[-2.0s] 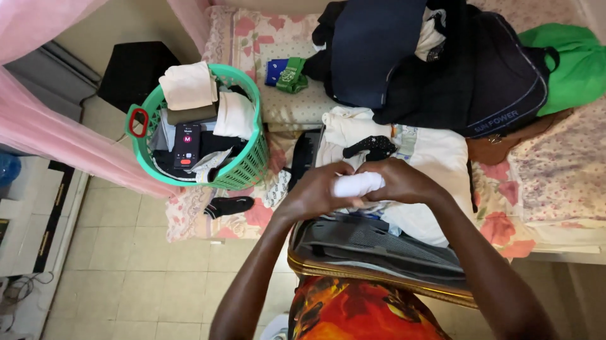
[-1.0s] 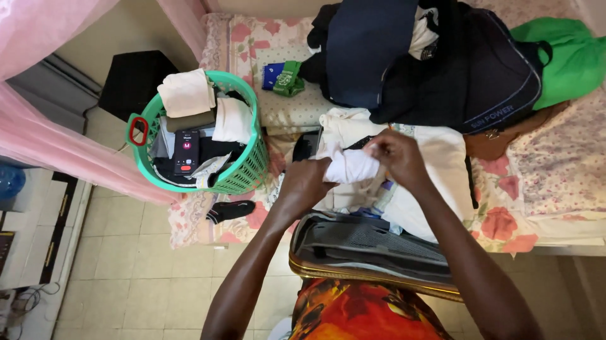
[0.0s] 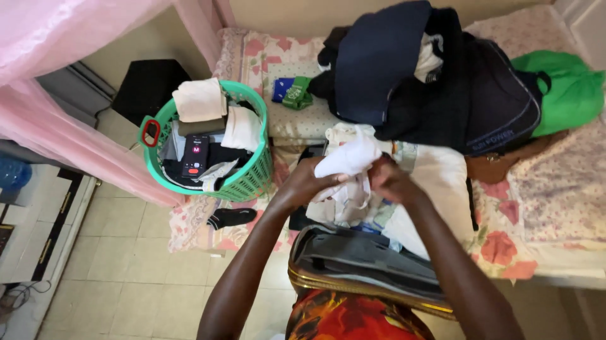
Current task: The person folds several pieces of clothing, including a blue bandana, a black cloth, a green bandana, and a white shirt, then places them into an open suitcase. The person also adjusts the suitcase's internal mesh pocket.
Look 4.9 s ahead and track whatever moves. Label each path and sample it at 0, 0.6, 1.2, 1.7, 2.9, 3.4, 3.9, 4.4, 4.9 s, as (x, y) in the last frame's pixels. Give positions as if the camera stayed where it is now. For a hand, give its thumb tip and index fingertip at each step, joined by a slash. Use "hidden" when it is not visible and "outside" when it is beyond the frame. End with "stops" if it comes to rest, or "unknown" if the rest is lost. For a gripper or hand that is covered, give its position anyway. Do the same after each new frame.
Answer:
small white garment with straps: (350, 156) (330, 156) (360, 169) (344, 153) (348, 176) (334, 171) (343, 184) (377, 223) (322, 173)
left hand: (346, 176)/(339, 170) (320, 167)/(314, 153) (342, 187)/(344, 159) (325, 173)/(328, 156) (341, 197)/(335, 181) (340, 179)/(322, 159) (338, 192)/(332, 172) (359, 235)/(370, 214) (318, 186)/(315, 175)
right hand: (364, 179)/(349, 163) (352, 205)/(353, 206) (353, 162)/(352, 165) (347, 189)/(342, 183) (354, 185)/(350, 172) (347, 198)/(339, 204) (366, 191)/(360, 188) (360, 148)/(353, 151) (354, 186)/(350, 185)

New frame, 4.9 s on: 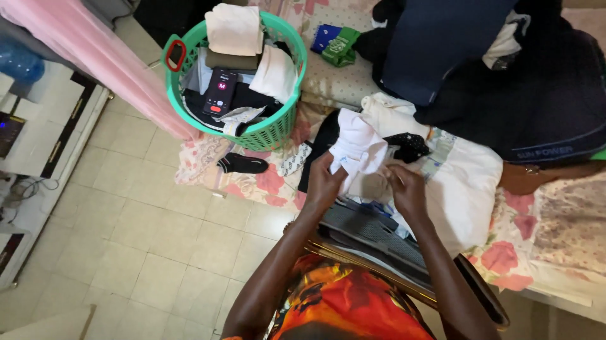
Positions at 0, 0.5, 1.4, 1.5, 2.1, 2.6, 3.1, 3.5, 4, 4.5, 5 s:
small white garment with straps: (358, 147) (390, 154) (374, 164) (375, 166) (372, 167) (364, 167) (367, 166) (368, 165) (368, 168) (358, 153) (353, 152)
left hand: (352, 161)/(351, 148) (370, 170)/(369, 173) (362, 184)/(370, 174) (362, 186)/(371, 176) (362, 186)/(369, 177) (358, 188)/(365, 180) (361, 183)/(369, 174) (360, 184)/(369, 174) (362, 187)/(368, 179) (355, 177)/(353, 175) (353, 179)/(358, 173)
right hand: (387, 169)/(382, 167) (378, 179)/(373, 172) (373, 162)/(381, 162) (372, 161)/(379, 162) (370, 166)/(375, 162) (369, 166)/(364, 162) (376, 170)/(366, 160) (372, 164)/(374, 160) (371, 164)/(365, 162) (358, 177)/(357, 165) (359, 172)/(360, 167)

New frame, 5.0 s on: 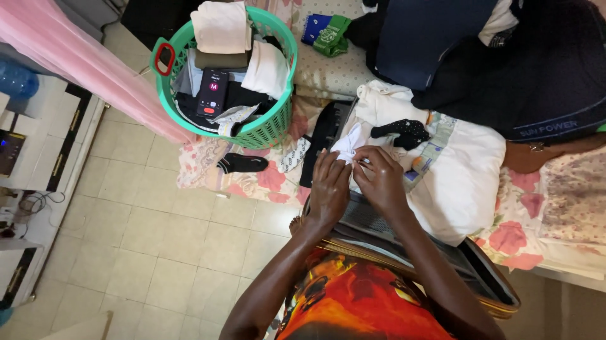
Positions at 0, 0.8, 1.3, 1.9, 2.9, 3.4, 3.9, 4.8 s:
small white garment with straps: (347, 144) (349, 138) (353, 137) (346, 130) (368, 136) (368, 145) (375, 146) (334, 148)
left hand: (349, 170)/(354, 164) (346, 164)/(350, 161) (345, 157)/(345, 153) (344, 160)/(345, 155) (357, 171)/(363, 167) (340, 152)/(336, 149) (356, 170)/(365, 173) (341, 138)/(346, 131)
right hand: (355, 163)/(355, 158) (353, 157)/(350, 149) (352, 155)/(350, 146) (357, 151)/(365, 142) (365, 145)/(384, 124) (387, 147)/(389, 128) (374, 142)/(380, 131) (346, 174)/(350, 149)

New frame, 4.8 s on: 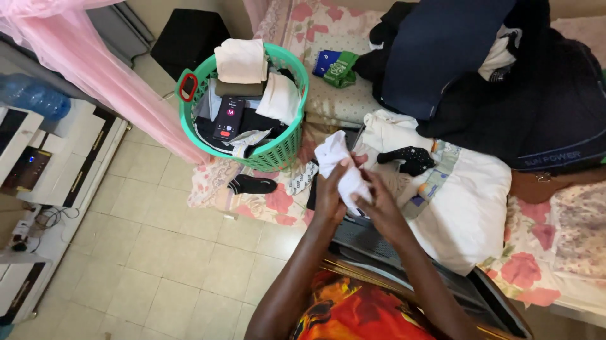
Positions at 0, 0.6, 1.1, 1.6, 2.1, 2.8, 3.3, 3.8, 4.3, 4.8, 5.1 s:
small white garment with straps: (342, 170) (347, 202) (341, 74) hidden hidden hidden hidden hidden hidden hidden hidden
folded white blanket with patterned trim: (454, 205) (454, 205) (454, 205) (454, 205) (461, 200) (486, 188) (472, 209) (471, 203) (467, 201) stops
left hand: (348, 161)/(353, 155) (339, 168)/(337, 170) (294, 209)/(297, 211) (280, 217)/(284, 220) (310, 201)/(315, 206) (404, 204)/(405, 207) (387, 216)/(388, 217) (345, 211)/(345, 212) (343, 223)/(334, 219) (327, 256)/(319, 219) (337, 261)/(334, 226)
right hand: (352, 195)/(357, 172) (344, 214)/(342, 200) (381, 108)/(385, 102) (427, 228)/(423, 218) (471, 232)/(486, 226) (440, 200)/(468, 191) (481, 239)/(495, 234) (465, 234)/(505, 230) (469, 227)/(510, 224) (453, 268)/(462, 261) (447, 273)/(450, 251)

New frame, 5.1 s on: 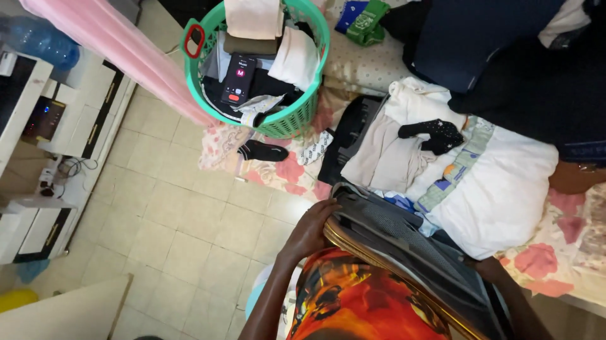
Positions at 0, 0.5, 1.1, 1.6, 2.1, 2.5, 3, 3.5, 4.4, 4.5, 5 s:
gold-edged suitcase lid with grey mesh pocket: (415, 263) (416, 258) (410, 254) (407, 257) (408, 253) (407, 255) (404, 253) (409, 259) (412, 259) (413, 259) (416, 255)
left hand: (342, 241)/(342, 206) (338, 233)/(338, 202) (334, 239)/(338, 206) (352, 260)/(351, 241) (355, 244)/(342, 246) (354, 242)/(339, 244) (369, 219)/(368, 219) (372, 200)/(376, 203) (371, 198)/(376, 199) (373, 198)/(377, 199) (379, 194)/(378, 192)
right hand: (456, 257)/(462, 234) (456, 257)/(463, 235) (439, 255)/(447, 247) (405, 248)/(405, 245) (425, 225)/(435, 229) (425, 223)/(433, 226) (428, 225)/(431, 228) (392, 235)/(389, 224) (401, 234)/(398, 212) (413, 233)/(408, 217) (428, 221)/(420, 201)

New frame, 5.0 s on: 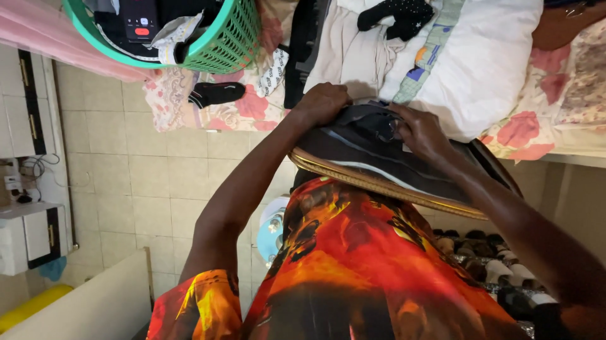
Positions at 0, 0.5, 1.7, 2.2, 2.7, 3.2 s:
gold-edged suitcase lid with grey mesh pocket: (400, 159) (404, 150) (394, 164) (391, 160) (390, 157) (384, 156)
left hand: (345, 106)/(344, 105) (342, 102)/(340, 100) (338, 123)/(337, 124) (330, 129)/(326, 128) (332, 174)/(340, 153) (328, 189)/(330, 167)
right hand: (400, 122)/(388, 102) (415, 108)/(401, 88) (360, 142)/(361, 131) (406, 144)/(409, 139) (401, 151)/(403, 148) (414, 197)/(415, 195)

